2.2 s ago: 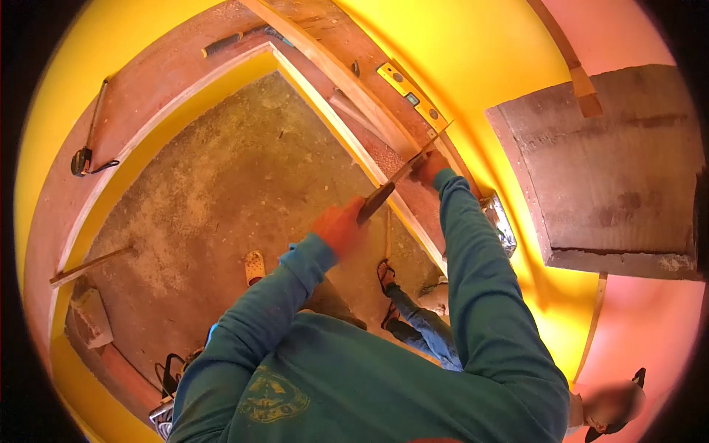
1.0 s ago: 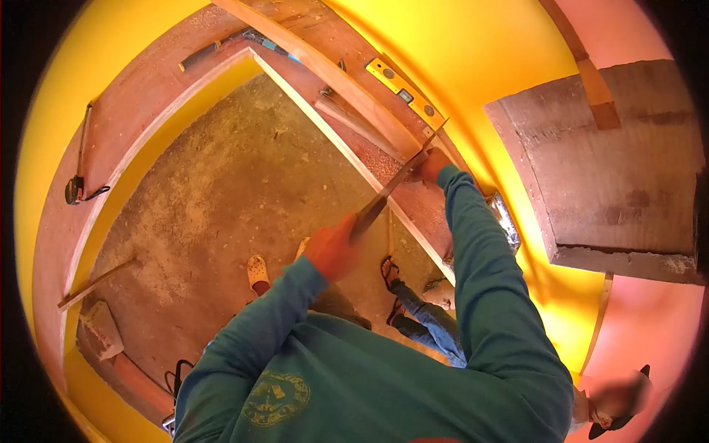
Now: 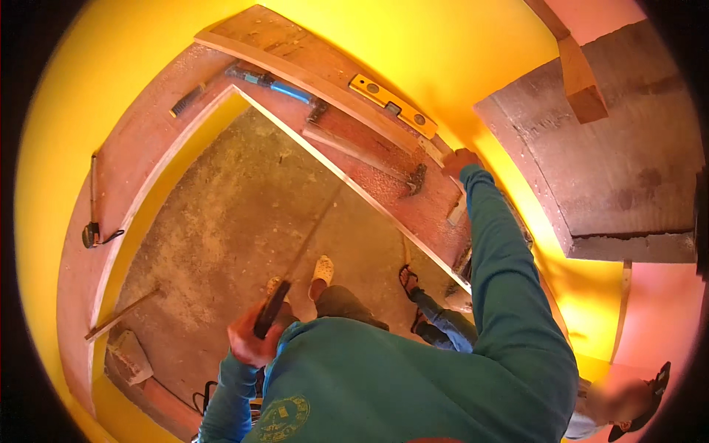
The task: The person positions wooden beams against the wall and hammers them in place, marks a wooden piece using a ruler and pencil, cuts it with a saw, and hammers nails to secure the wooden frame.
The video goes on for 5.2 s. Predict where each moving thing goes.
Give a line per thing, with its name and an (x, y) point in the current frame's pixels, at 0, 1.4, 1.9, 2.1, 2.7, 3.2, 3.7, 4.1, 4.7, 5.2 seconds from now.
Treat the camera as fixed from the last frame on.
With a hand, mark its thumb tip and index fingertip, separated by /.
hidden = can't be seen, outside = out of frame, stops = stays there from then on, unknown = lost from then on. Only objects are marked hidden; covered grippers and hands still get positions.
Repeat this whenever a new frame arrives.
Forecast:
hand saw: (294, 266) (164, 85) stops
shorter wooden beam: (316, 86) (311, 102) (367, 212) (383, 208) (321, 167) (322, 156) (330, 243) (307, 308) (286, 347) (320, 344)
longer wooden beam: (449, 156) (504, 250) stops
left hand: (279, 321)/(267, 302) (188, 110)/(187, 71) (263, 136)/(282, 117) (303, 140)/(317, 117) (242, 90)/(258, 71) (256, 85)/(269, 70) (346, 131)/(373, 126) (371, 281)/(392, 289) (331, 359)/(349, 363) (362, 170)/(371, 143)
right hand: (446, 170)/(449, 163) (404, 151)/(402, 134) (454, 273)/(461, 261) (464, 276)/(472, 267) (408, 221)/(410, 220) (397, 212)/(400, 210) (358, 342)/(372, 340) (285, 409)/(293, 413) (297, 390)/(328, 397) (341, 348)/(362, 331)

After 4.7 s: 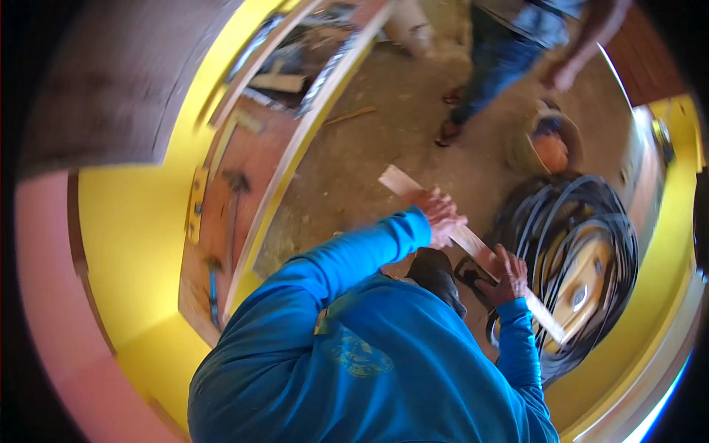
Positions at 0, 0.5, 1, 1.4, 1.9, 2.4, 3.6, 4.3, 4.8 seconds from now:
shorter wooden beam: (474, 246) (483, 202) (462, 183) (460, 207) (453, 195) (468, 168) stops
wooden-handled claw hammer: (234, 210) (234, 210) (228, 228) (357, 323) (347, 329) (347, 312) (342, 284) (346, 263) (345, 256)
left hand: (451, 238)/(460, 215) (257, 221)/(234, 218) (253, 261)/(249, 263) (370, 344)/(362, 349) (360, 345)/(355, 348) (370, 329)/(367, 331) (359, 299)/(355, 303) (360, 277)/(355, 277) (359, 271)/(354, 270)
right hand: (485, 281)/(502, 246) (431, 231)/(413, 204) (400, 214)/(384, 207) (405, 220)/(393, 216) (406, 206)/(398, 203) (247, 218)/(242, 212) (367, 225)/(367, 222) stops

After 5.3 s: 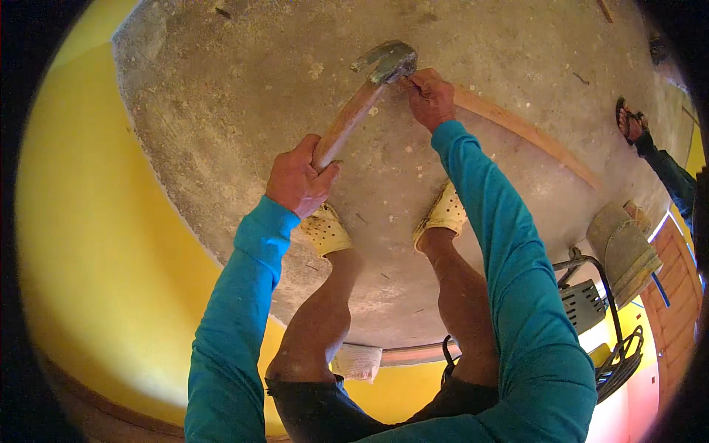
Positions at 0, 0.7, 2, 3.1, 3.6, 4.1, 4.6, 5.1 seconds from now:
shorter wooden beam: (507, 121) (507, 121) (500, 121) (500, 125) (499, 122) (495, 116) (494, 121) (484, 104)
wooden-handled claw hammer: (354, 111) (358, 107) (347, 130) (357, 111) (339, 109) (326, 139) (274, 258) hidden
left hand: (341, 163)/(322, 147) (332, 151)/(323, 133) (329, 167)/(320, 152) (327, 143)/(324, 126) (320, 149)/(316, 133) (315, 175)/(304, 161) (299, 307)/(278, 296) (579, 418)/(615, 387)
right hand: (407, 80)/(405, 70) (407, 81)/(402, 71) (423, 88)/(421, 71) (431, 93)/(431, 72) (433, 97)/(432, 76) (433, 96)/(432, 71) (546, 179)/(557, 151) (560, 256)/(562, 231)

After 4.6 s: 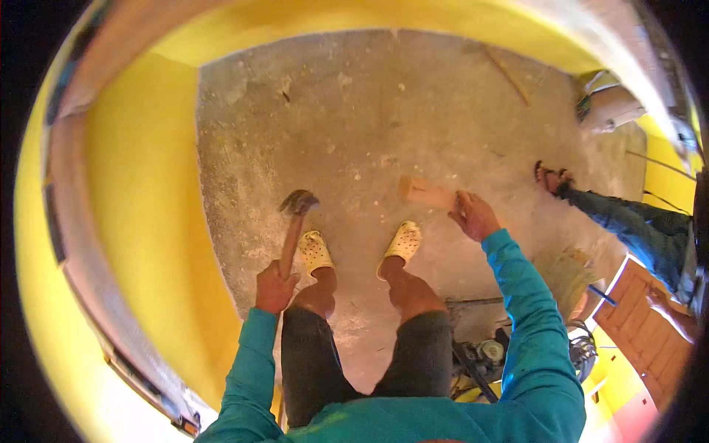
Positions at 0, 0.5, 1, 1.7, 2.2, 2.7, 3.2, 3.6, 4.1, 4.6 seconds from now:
shorter wooden beam: (454, 203) (458, 234) (102, 327) hidden hidden hidden hidden hidden hidden hidden
wooden-handled claw hammer: (291, 238) (490, 216) hidden hidden hidden hidden hidden hidden hidden hidden
left hand: (298, 272)/(286, 265) (476, 302)/(479, 260) unknown
right hand: (451, 210)/(458, 193) (455, 241)/(449, 223) (418, 262)/(423, 224) unknown

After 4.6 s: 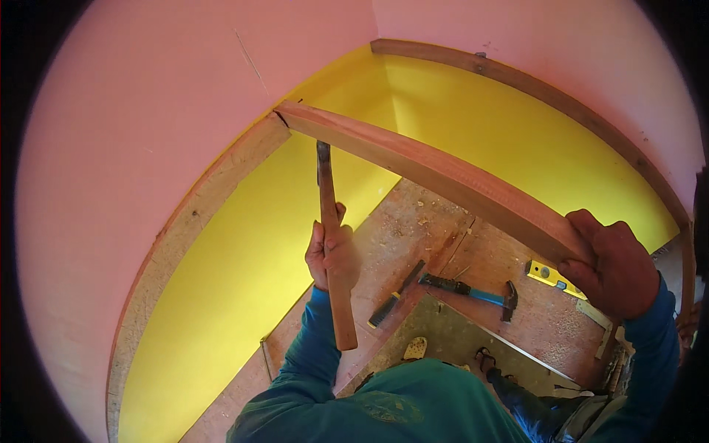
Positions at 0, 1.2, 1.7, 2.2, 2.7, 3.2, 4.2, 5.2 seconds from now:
shorter wooden beam: (443, 174) (461, 186) (458, 184) (585, 239) (612, 266) (612, 266) (612, 266) (577, 173)
wooden-handled claw hammer: (333, 244) (332, 271) (343, 279) (338, 277) (424, 294) (444, 377) (450, 405) (228, 32)
left hand: (314, 224)/(339, 204) (321, 259)/(339, 241) (342, 271)/(356, 255) (341, 280)/(349, 277) (420, 325)/(427, 299) (434, 400)/(422, 391) (433, 431)/(421, 419) (210, 45)/(217, 20)
right hand: (568, 267)/(578, 227) (568, 279)/(579, 225) (565, 268)/(573, 211) (538, 229)/(541, 198) (578, 358)/(581, 355) (555, 352)/(552, 354) (488, 415)/(489, 409) (325, 163)/(353, 124)

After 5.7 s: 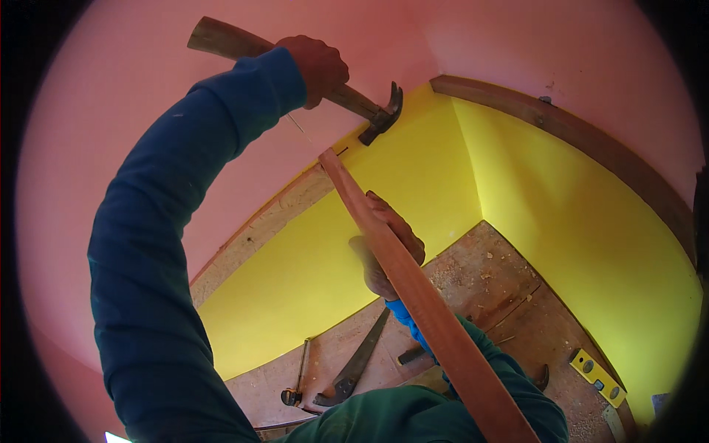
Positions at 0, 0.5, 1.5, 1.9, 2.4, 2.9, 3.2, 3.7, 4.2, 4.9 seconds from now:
shorter wooden beam: (419, 295) (405, 273) (401, 267) (399, 262) (396, 265) (397, 268) (397, 266) (401, 268) (400, 269) (398, 260)
wooden-handled claw hammer: (327, 85) (325, 89) (339, 84) (321, 96) (260, 96) (261, 163) (260, 165) (278, 124) (335, 97) (388, 39)
left hand: (310, 86)/(325, 77) (308, 63)/(332, 61) (311, 55)/(332, 56) (306, 83)/(311, 85) (235, 120)/(244, 100) (236, 180)/(239, 161) (239, 182)/(241, 165) (248, 133)/(261, 114) (306, 71)/(313, 72) (335, 44)/(345, 44)
right hand: (361, 237)/(377, 208) (362, 241)/(374, 215) (356, 245)/(378, 215) (380, 238)/(380, 212) (359, 242)/(383, 212) (357, 241)/(381, 213) (357, 242)/(378, 214) (363, 240)/(382, 214) (369, 245)/(380, 216) (356, 248)/(382, 218)

